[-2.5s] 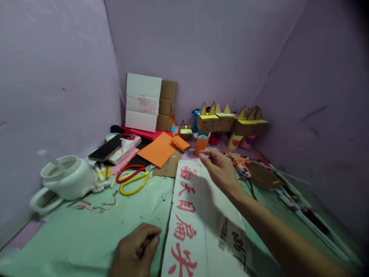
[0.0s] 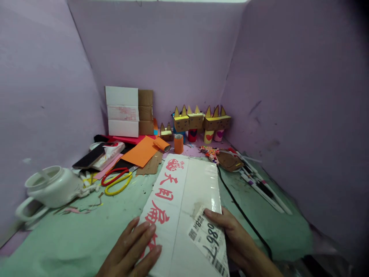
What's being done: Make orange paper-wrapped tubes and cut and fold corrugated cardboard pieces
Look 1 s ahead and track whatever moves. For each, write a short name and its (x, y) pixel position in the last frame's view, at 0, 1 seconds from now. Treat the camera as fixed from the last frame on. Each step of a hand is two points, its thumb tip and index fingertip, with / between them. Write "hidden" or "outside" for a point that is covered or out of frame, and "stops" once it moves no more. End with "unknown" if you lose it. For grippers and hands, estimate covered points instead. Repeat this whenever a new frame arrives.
cardboard sheet with red Chinese characters: (183, 215) (189, 195)
left hand: (143, 267)/(159, 250) (145, 217)/(145, 208)
right hand: (204, 212)/(197, 208) (207, 205)/(198, 199)

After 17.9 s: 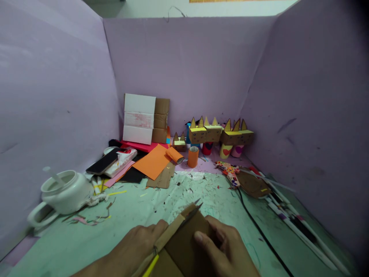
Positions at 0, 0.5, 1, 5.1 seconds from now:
cardboard sheet with red Chinese characters: (183, 250) (180, 249) (219, 239) (222, 230)
red and yellow scissors: hidden hidden (124, 222) (122, 201)
right hand: (194, 231)/(197, 244) (191, 225)/(195, 235) (205, 195)/(209, 198) outside/(240, 259)

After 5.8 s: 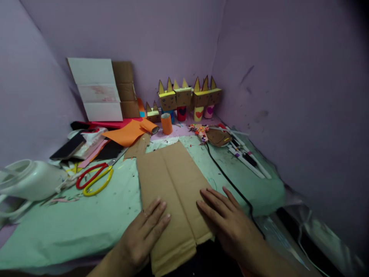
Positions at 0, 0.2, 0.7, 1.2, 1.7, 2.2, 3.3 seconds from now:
cardboard sheet with red Chinese characters: (173, 199) (174, 198) (174, 192) (184, 198) (172, 169) (165, 185) (163, 177)
left hand: (152, 233)/(169, 217) (153, 231)/(174, 214) (144, 244)/(174, 214) (150, 241)/(168, 234) (87, 138)/(110, 128) (136, 222)/(153, 216) (154, 225)/(166, 215)
right hand: (223, 218)/(199, 204) (214, 219)/(196, 207) (214, 220)/(195, 208) (204, 170)/(198, 154) (201, 134)/(196, 136) (162, 211)/(156, 201) (173, 213)/(166, 214)

